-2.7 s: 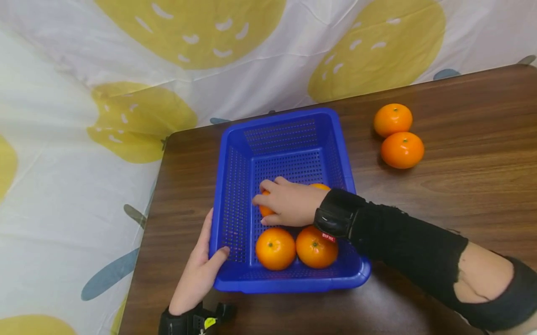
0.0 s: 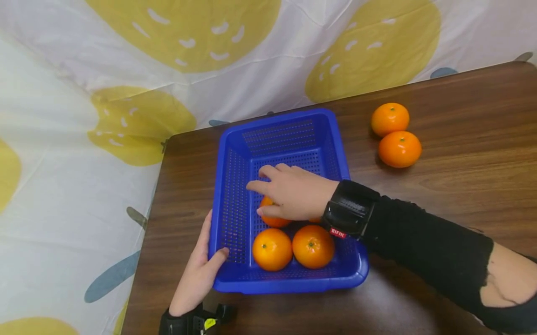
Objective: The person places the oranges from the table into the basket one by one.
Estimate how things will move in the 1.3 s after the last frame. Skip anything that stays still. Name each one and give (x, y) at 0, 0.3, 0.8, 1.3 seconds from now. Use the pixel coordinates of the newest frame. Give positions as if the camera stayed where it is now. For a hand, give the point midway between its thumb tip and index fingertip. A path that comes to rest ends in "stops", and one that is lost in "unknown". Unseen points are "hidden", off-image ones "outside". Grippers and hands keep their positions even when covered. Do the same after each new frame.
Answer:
right hand: (250, 198) (252, 192) (263, 185) (285, 177)

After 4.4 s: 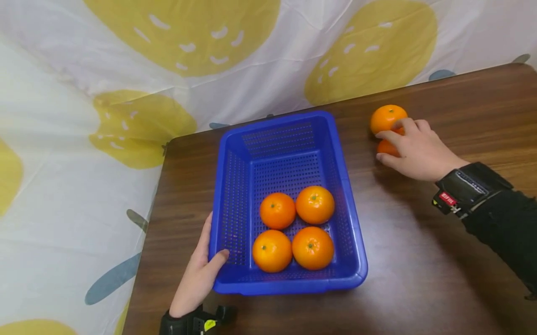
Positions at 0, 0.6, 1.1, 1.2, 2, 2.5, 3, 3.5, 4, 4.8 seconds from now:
deep-colored orange: (398, 150) (398, 150) (397, 149) (397, 149) (395, 152) (390, 150) (381, 148) (369, 146) (355, 142) (332, 144)
right hand: (365, 148) (365, 152) (365, 155) (365, 155) (364, 156) (358, 154) (349, 152) (340, 151) (327, 148) (306, 150)

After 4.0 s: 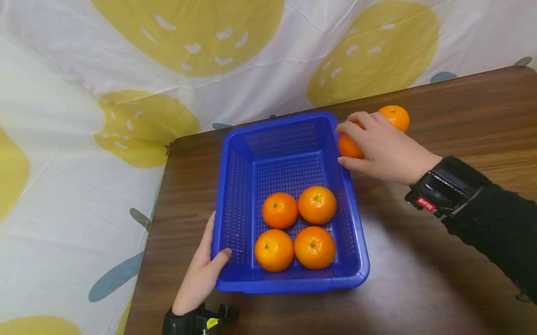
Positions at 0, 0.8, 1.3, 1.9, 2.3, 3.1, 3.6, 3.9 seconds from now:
deep-colored orange: (357, 143) (335, 144) (319, 148) (312, 154) (310, 161) (311, 169) (312, 172) (312, 173)
right hand: (329, 149) (309, 151) (294, 154) (287, 160) (286, 167) (289, 175) (289, 179) (288, 180)

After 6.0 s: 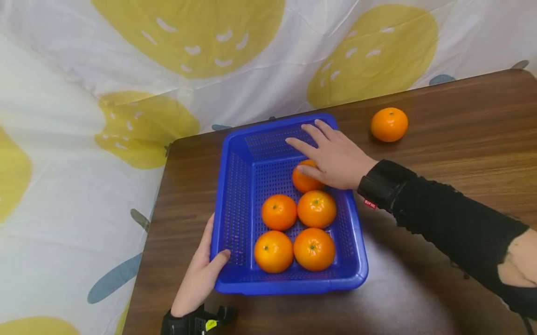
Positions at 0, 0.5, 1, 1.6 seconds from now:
right hand: (288, 156) (310, 143) (338, 129) (355, 121)

